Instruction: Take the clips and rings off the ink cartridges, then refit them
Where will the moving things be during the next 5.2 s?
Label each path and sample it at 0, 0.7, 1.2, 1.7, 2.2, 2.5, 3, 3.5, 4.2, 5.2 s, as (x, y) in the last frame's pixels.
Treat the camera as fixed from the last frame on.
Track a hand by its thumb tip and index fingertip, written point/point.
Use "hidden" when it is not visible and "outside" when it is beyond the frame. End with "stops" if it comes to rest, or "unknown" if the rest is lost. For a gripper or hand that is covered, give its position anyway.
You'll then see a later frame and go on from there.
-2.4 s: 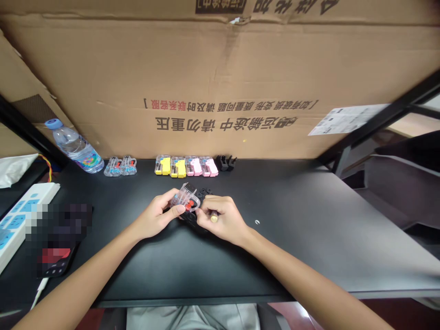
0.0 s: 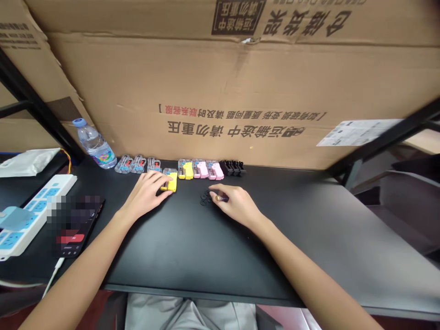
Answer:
clear ink cartridge with yellow cap: (166, 179) (185, 200) (182, 191) (181, 196) (187, 212) (182, 207) (182, 208) (183, 208) (187, 203) (183, 198)
yellow cartridge clip: (173, 182) (195, 202) (205, 196) (200, 203) (202, 212) (200, 210) (200, 211) (201, 211) (202, 215) (197, 208)
purple screwdriver: (220, 197) (207, 212) (230, 207) (236, 190) (223, 199) (229, 190) (227, 189) (231, 187) (228, 207) (222, 207)
left hand: (171, 190)/(174, 181) (191, 213)/(193, 193) (189, 199)/(187, 189) (192, 205)/(189, 200) (201, 228)/(200, 207) (196, 220)/(194, 208) (195, 219)/(195, 208) (197, 220)/(198, 205) (199, 221)/(197, 206) (193, 213)/(191, 197)
right hand: (214, 194)/(210, 191) (205, 206)/(193, 199) (207, 202)/(206, 192) (221, 187)/(213, 180) (219, 187)/(210, 201) (220, 187)/(219, 194) (220, 185)/(217, 191) (221, 182)/(218, 187) (214, 208)/(210, 211) (207, 208)/(201, 207)

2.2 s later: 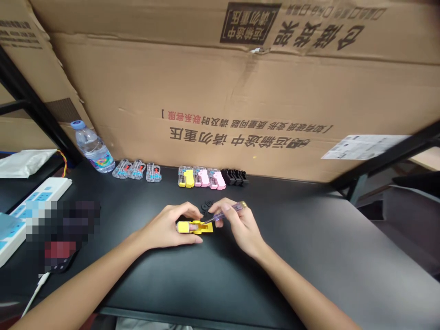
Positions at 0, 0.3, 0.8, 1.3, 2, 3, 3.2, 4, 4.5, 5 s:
clear ink cartridge with yellow cap: (187, 227) (181, 221) (181, 222) (183, 222) (186, 217) (181, 210) (180, 210) (180, 209) (165, 193) (169, 198)
yellow cartridge clip: (203, 227) (200, 225) (201, 225) (202, 225) (203, 231) (197, 222) (196, 221) (196, 214) (180, 192) (184, 197)
purple screwdriver: (225, 213) (232, 202) (229, 201) (234, 200) (231, 222) (225, 222) (225, 223) (225, 217) (223, 209) (223, 213)
left hand: (201, 244)/(200, 220) (195, 234)/(193, 221) (195, 233)/(195, 221) (197, 234)/(198, 218) (198, 236)/(197, 218) (193, 226)/(191, 208) (191, 224)/(191, 208) (191, 223)/(189, 207) (178, 196)/(174, 190) (180, 201)/(178, 196)
right hand: (221, 200)/(211, 213) (222, 198)/(220, 206) (221, 196)/(218, 202) (223, 194)/(220, 198) (216, 223)/(212, 226) (208, 222)/(201, 221) (208, 223)/(201, 223) (207, 212)/(206, 223) (210, 204)/(208, 202) (211, 208)/(207, 212)

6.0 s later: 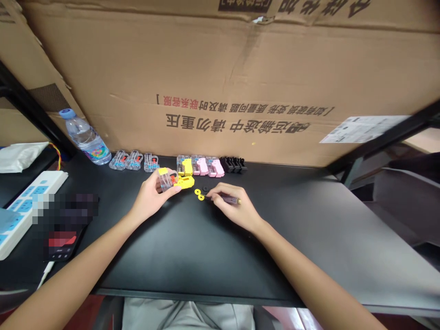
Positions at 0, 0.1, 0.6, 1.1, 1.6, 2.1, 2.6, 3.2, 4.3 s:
clear ink cartridge with yellow cap: (166, 181) (166, 179) (185, 191) (188, 189) (192, 193) (191, 193) (177, 189) (174, 194) (111, 187)
yellow cartridge clip: (185, 182) (186, 182) (202, 199) (201, 200) (201, 210) (202, 209) (243, 183) (243, 180) (245, 179)
purple screwdriver: (225, 199) (230, 196) (217, 208) (215, 207) (222, 208) (222, 210) (256, 179) (258, 177) (248, 181)
left hand: (181, 187)/(174, 175) (181, 187)/(174, 173) (194, 206)/(195, 187) (192, 197)/(190, 189) (193, 203)/(194, 194) (191, 200)/(191, 193) (181, 193)/(179, 182) (180, 196)/(181, 191) (156, 181)/(154, 173)
right hand: (213, 192)/(209, 199) (220, 185)/(211, 194) (200, 206)/(201, 197) (199, 205)/(197, 205) (203, 199)/(204, 206) (204, 201)/(206, 208) (251, 181)/(249, 184) (250, 176)/(249, 182) (238, 173)/(234, 177)

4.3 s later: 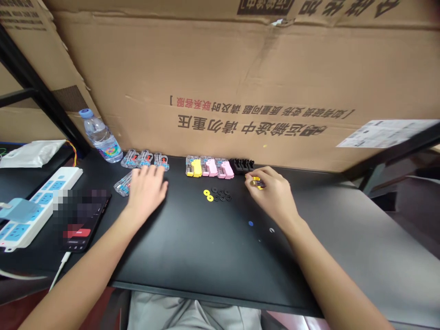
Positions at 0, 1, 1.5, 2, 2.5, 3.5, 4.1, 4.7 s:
clear ink cartridge with yellow cap: (190, 165) (188, 190) (196, 206) (188, 201) (193, 209) (193, 208) (192, 206) (188, 201)
yellow cartridge clip: (197, 168) (193, 186) (218, 207) (221, 207) (212, 217) (211, 217) (210, 213) (205, 205)
purple screwdriver: (260, 184) (219, 206) (236, 213) (237, 217) (244, 209) (242, 214) (235, 201) (231, 206)
left hand: (167, 181)/(165, 173) (190, 195)/(193, 169) (192, 204)/(197, 171) (210, 218)/(202, 201) (207, 224)/(202, 210) (205, 227)/(204, 211) (205, 221)/(206, 204) (199, 212)/(202, 198)
right hand: (249, 176)/(245, 179) (211, 200)/(204, 189) (212, 215)/(211, 199) (213, 217)/(214, 205) (248, 189)/(226, 208) (224, 217)/(219, 215) (216, 196)/(216, 205) (214, 208)/(209, 205)

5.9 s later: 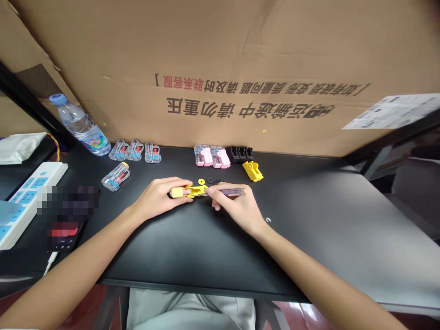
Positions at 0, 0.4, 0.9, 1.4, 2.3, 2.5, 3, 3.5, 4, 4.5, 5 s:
clear ink cartridge with yellow cap: (181, 192) (181, 193) (178, 190) (168, 177) (166, 169) (177, 170) (193, 180) (192, 178) (195, 184) (195, 180) (177, 185)
yellow cartridge clip: (198, 191) (199, 189) (196, 184) (182, 172) (184, 172) (192, 180) (205, 192) (196, 198) (202, 206) (208, 207) (241, 172)
purple screwdriver: (225, 192) (226, 192) (237, 186) (215, 199) (234, 182) (240, 178) (219, 195) (218, 201) (223, 198) (227, 200) (255, 171)
left hand: (192, 199)/(193, 185) (191, 200)/(194, 184) (190, 196)/(192, 184) (179, 178)/(178, 172) (182, 175)/(173, 159) (190, 181)/(183, 169) (197, 193)/(194, 181) (196, 185)/(196, 183) (198, 191)/(198, 191) (197, 184)/(196, 182) (179, 184)/(183, 170)
right hand: (206, 187)/(208, 201) (208, 185)/(212, 202) (221, 177)/(218, 185) (200, 198)/(198, 199) (219, 177)/(221, 179) (229, 171)/(225, 179) (207, 196)/(201, 191) (202, 199)/(197, 200) (203, 196)/(208, 203) (211, 195)/(230, 207) (248, 169)/(255, 178)

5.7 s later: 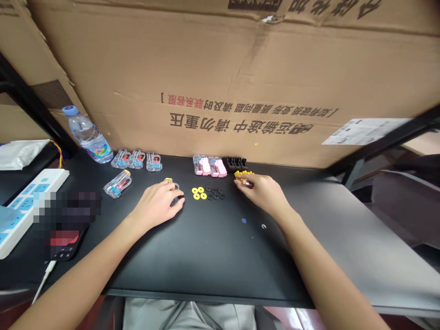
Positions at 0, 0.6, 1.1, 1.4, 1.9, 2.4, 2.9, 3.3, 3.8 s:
clear ink cartridge with yellow cap: (173, 191) (132, 178) (129, 184) stops
yellow cartridge clip: (239, 175) (247, 177) stops
ink cartridge with pink clip: (201, 166) (201, 166) (201, 166) (185, 167) (179, 195) (194, 195) (189, 202) (193, 207) (194, 209)
purple screwdriver: (245, 183) (231, 190) (226, 186) (198, 191) (202, 227) (231, 210) (241, 194) (239, 199) (231, 202)
left hand: (182, 198)/(183, 197) (144, 188)/(147, 185) (165, 188)/(172, 182) (174, 191)/(181, 180) (184, 208)/(185, 179) (182, 205)/(193, 181) (198, 213)/(195, 198) (200, 222)/(199, 207) (199, 222)/(198, 208)
right hand: (238, 182)/(236, 180) (225, 182)/(221, 175) (221, 180)/(214, 175) (195, 187)/(188, 176) (195, 216)/(181, 205) (210, 198)/(207, 190) (222, 185)/(212, 184) (230, 186)/(220, 204) (214, 205)/(210, 207)

